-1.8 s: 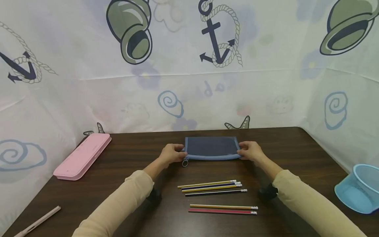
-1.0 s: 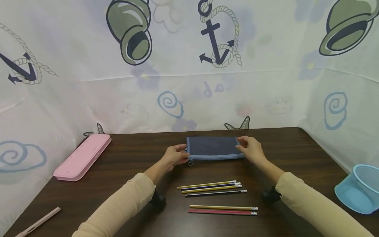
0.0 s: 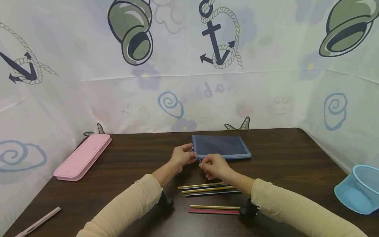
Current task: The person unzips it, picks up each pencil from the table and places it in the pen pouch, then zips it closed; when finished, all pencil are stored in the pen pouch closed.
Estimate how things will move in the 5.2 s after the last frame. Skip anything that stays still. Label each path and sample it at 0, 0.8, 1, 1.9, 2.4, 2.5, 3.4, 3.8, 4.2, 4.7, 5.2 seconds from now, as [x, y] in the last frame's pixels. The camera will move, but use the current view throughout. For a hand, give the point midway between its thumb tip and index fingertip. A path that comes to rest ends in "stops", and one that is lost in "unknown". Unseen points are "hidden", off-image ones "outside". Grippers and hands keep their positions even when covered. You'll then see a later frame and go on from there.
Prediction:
blue mesh zip pen pouch: [220, 147] [214, 146] [210, 146] [205, 148] [206, 148] [206, 148] [212, 148] [209, 146] [206, 147] [204, 145] [214, 146]
left hand: [189, 149] [183, 150] [180, 150] [173, 152] [173, 151] [174, 151] [179, 150] [200, 158] [199, 156] [202, 155] [201, 161]
right hand: [196, 166] [214, 158] [221, 156] [238, 154] [238, 154] [236, 152] [232, 147] [229, 147] [228, 146] [212, 154] [222, 142]

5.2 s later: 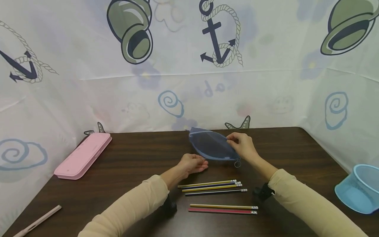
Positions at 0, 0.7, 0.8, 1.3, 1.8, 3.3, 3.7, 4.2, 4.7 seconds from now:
yellow pencil: [207, 184] [207, 184] [206, 184] [197, 171] [208, 153] hidden hidden hidden hidden
left hand: [201, 160] [196, 184] [196, 183] [188, 172] [203, 152] [214, 148] [213, 167] [201, 185] [199, 186]

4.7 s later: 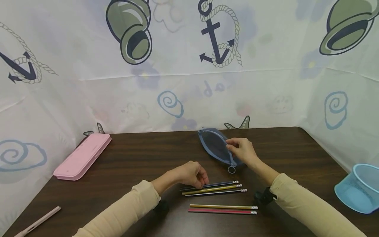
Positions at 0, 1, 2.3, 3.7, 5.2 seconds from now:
dark blue pencil: [209, 186] [208, 150] hidden hidden hidden
yellow pencil: [212, 190] [212, 190] [212, 190] [212, 190] [213, 149]
left hand: [198, 186] [203, 149] [211, 171] [201, 190] [208, 148]

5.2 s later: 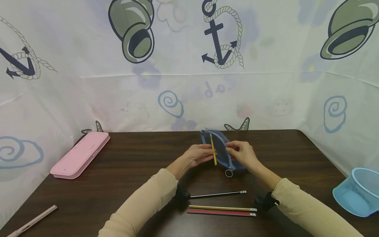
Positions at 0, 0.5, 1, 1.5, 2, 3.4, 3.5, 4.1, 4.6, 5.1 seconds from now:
black pencil: [216, 195] [216, 195] [216, 195] [216, 195] [216, 196] [217, 192] [216, 192] [204, 168] [210, 154] [218, 150]
left hand: [208, 148] [212, 147] [215, 156] [207, 188] [205, 195] [202, 194] [201, 193] [195, 172] [205, 154] [212, 148]

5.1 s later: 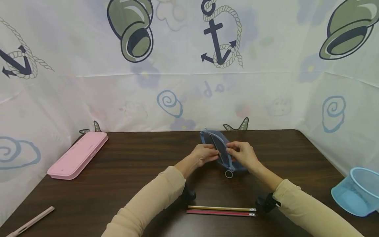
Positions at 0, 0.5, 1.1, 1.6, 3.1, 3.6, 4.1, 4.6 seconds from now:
yellow pencil: [222, 208] [222, 208] [222, 208] [222, 208] [208, 182] [200, 164] [212, 151] [219, 150]
left hand: [211, 148] [213, 148] [210, 193] [208, 204] [193, 184] [192, 168] [207, 151] [214, 148]

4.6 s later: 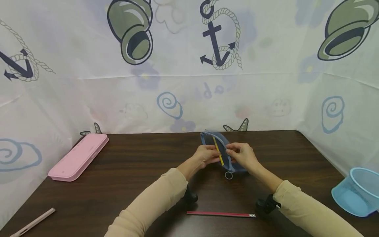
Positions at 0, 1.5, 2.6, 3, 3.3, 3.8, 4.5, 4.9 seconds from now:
red pencil: [221, 214] [221, 214] [220, 213] [214, 210] [206, 186] [202, 163] [217, 149] [220, 151]
left hand: [214, 149] [211, 199] [206, 212] [199, 210] [193, 192] [197, 164] [212, 150] [216, 152]

